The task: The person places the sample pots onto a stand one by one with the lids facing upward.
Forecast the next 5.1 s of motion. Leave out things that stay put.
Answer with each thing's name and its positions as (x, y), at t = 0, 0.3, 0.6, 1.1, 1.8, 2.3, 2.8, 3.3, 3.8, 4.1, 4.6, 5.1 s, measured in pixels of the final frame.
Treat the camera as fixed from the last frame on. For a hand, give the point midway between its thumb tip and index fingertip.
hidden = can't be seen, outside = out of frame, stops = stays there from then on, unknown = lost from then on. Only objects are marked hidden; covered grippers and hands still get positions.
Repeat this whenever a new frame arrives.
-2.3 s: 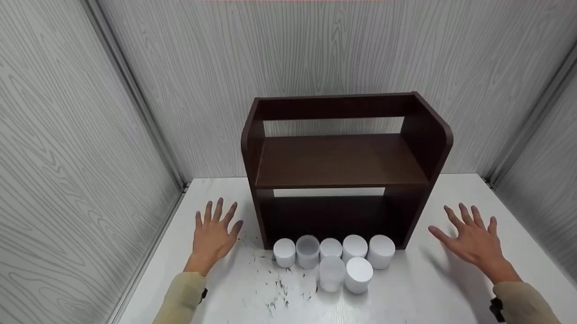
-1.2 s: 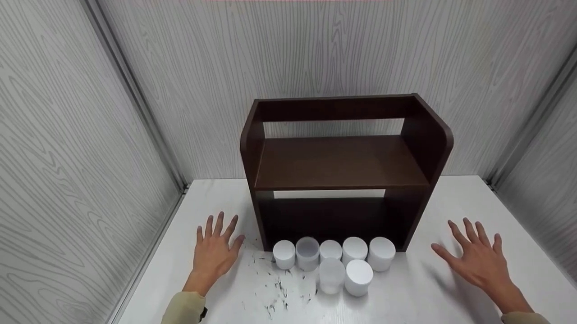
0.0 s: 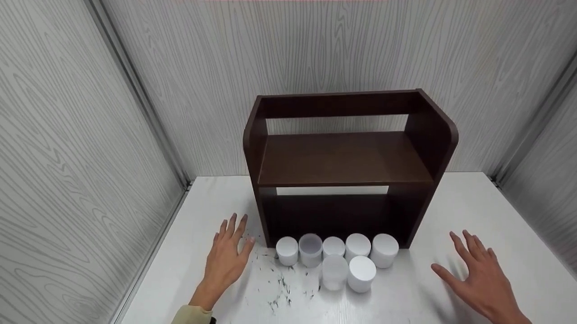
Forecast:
left hand: (246, 223) (252, 226) (254, 230) (256, 226) (257, 201) (260, 194) stops
right hand: (439, 244) (429, 249) (418, 252) (403, 250) (390, 239) (387, 238) stops

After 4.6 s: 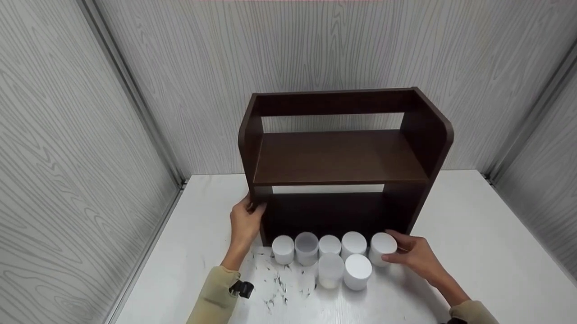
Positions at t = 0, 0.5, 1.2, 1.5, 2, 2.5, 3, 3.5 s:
white lidded sample pot: (382, 248) (382, 249) (385, 248) (387, 245) (388, 240) (382, 232) (370, 218) (351, 188)
right hand: (380, 239) (379, 239) (383, 238) (385, 235) (386, 230) (380, 223) (369, 207) (350, 178)

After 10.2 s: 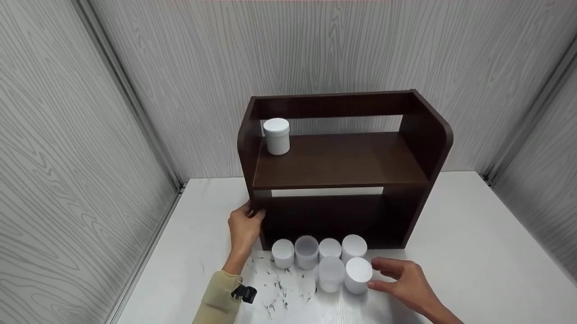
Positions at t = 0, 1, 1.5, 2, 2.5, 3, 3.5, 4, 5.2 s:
white lidded sample pot: (358, 274) (358, 275) (358, 275) (363, 276) (365, 276) (366, 276) stops

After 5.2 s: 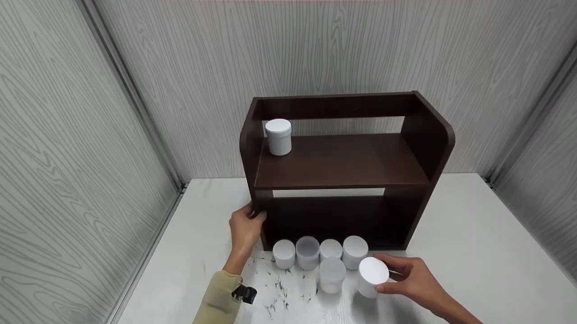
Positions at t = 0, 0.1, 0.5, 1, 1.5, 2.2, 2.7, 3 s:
white lidded sample pot: (371, 276) (371, 275) (369, 271) (365, 263) (361, 250) (348, 230) (338, 213) (330, 202)
right hand: (370, 266) (369, 265) (368, 261) (365, 252) (360, 240) (347, 220) (336, 202) (329, 190)

